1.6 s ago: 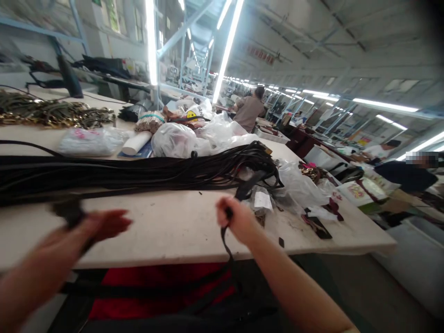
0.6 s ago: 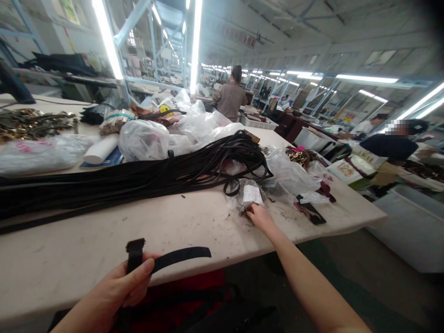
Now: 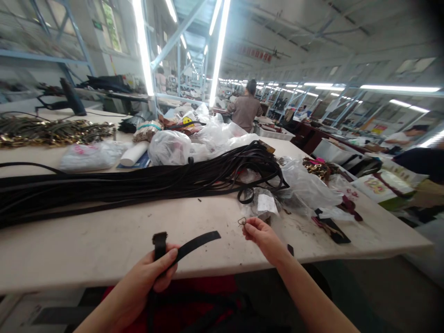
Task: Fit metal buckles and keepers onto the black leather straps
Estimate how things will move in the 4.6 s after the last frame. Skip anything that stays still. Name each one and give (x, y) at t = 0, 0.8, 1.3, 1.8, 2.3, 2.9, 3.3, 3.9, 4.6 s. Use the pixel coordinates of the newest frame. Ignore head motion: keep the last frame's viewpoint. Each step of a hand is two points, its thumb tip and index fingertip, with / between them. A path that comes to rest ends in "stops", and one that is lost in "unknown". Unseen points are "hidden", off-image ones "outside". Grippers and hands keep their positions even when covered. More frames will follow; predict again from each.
black leather strap with buckle: (182, 252) (176, 276) (176, 277) (200, 257) (185, 256) (183, 252) (171, 227) (186, 257) (154, 261)
small metal ring: (242, 222) (208, 256) (208, 259) (187, 271) hidden hidden hidden hidden hidden
left hand: (178, 249)/(177, 254) (173, 273)/(171, 278) (172, 272)/(172, 277) (189, 257)/(188, 268) (167, 247)/(180, 227) (167, 242)/(179, 222) (174, 247)/(170, 226) (183, 254)/(176, 258) (186, 261)/(184, 265)
right hand: (246, 225)/(245, 227) (212, 259)/(210, 260) (210, 257)/(209, 260) (200, 257)/(193, 256) (184, 251)/(187, 265) (179, 243)/(178, 257) (177, 225)/(170, 226) (183, 254)/(184, 248) (187, 257)/(184, 257)

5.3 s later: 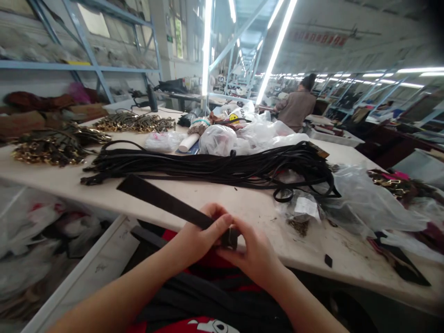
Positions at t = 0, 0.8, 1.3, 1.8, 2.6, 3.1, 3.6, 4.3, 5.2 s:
black leather strap with buckle: hidden hidden (155, 175) (206, 190) (249, 187) (253, 203) (258, 222) (242, 212) (231, 219)
left hand: (239, 224)/(231, 225) (114, 281)/(109, 280) (146, 168)/(144, 169) (208, 197)/(208, 204) (187, 192)/(191, 190) unknown

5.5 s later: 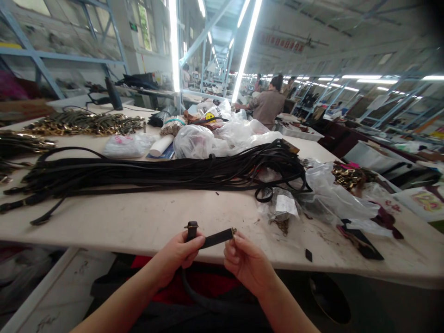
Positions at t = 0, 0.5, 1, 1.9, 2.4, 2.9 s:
black leather strap with buckle: (212, 240) (208, 241) (208, 245) (223, 247) (215, 238) (219, 265)
small metal ring: (233, 234) (229, 237) (222, 238) hidden hidden hidden
left hand: (207, 237)/(202, 242) (203, 238)/(198, 245) (209, 243)/(202, 253) (208, 234)/(215, 231) (208, 238)/(213, 242) (216, 246)/(208, 252)
right hand: (233, 239)/(235, 244) (231, 240)/(231, 249) (225, 242)/(227, 250) (223, 234)/(216, 245) (222, 224)/(209, 226) (229, 256)/(221, 266)

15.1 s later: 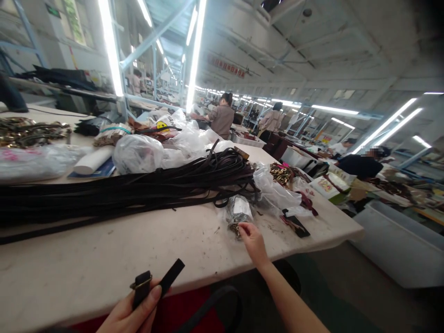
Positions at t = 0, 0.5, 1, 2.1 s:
black leather strap with buckle: hidden (175, 264) (172, 269) (193, 283)
small metal ring: (238, 228) (189, 249) (187, 251) hidden
right hand: (241, 228)/(239, 226) (192, 248)/(193, 239) (192, 253)/(191, 247) (189, 273)/(185, 289)

